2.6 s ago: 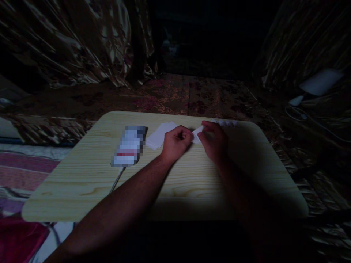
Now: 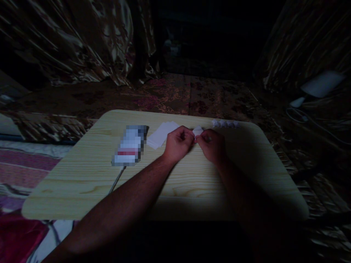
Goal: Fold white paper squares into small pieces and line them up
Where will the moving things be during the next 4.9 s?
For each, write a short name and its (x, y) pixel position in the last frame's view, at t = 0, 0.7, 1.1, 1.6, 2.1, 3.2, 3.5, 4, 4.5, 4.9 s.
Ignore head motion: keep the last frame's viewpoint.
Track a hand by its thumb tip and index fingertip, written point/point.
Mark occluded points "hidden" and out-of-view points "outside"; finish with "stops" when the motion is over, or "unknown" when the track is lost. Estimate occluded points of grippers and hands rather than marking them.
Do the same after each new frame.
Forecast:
right hand: (199, 137)/(200, 141) (196, 137)/(203, 144) (195, 137)/(200, 139) (198, 136)/(197, 133) stops

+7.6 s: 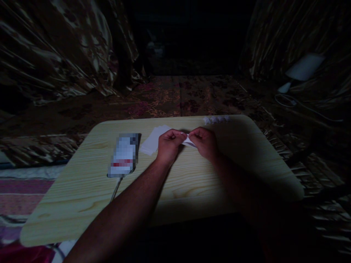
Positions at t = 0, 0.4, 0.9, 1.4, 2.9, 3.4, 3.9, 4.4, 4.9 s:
folded white paper piece: (188, 140) (187, 140) (188, 140) (189, 140) (190, 140) (190, 139) (188, 136) (186, 132) (187, 136)
left hand: (187, 135)/(184, 136) (185, 134)/(184, 136) (189, 137)/(185, 139) (190, 139)/(185, 143) (189, 138)/(185, 141) (189, 138)/(185, 140) (186, 137)/(182, 136) (185, 139)/(183, 128) (183, 136)/(183, 133)

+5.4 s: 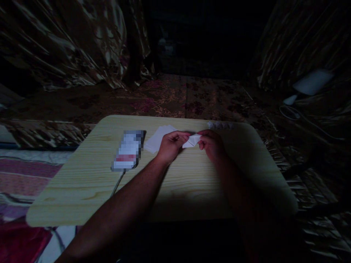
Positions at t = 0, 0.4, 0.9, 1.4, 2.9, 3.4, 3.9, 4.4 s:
right hand: (200, 138)/(198, 135) (201, 135)/(202, 133) (195, 138)/(197, 141) (194, 141)/(196, 142) (194, 141)/(195, 143) (194, 141)/(196, 145) (192, 142)/(192, 144) (191, 143)/(191, 144)

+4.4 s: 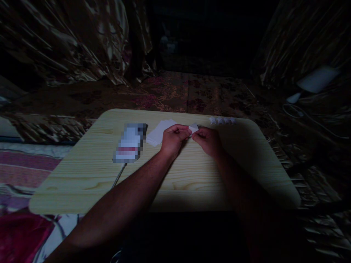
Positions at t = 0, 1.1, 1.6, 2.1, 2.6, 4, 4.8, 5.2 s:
right hand: (192, 136)/(192, 137) (195, 134)/(194, 131) (195, 133)/(193, 133) (196, 133)/(193, 133) (197, 132)/(196, 134) (198, 131)/(195, 129) stops

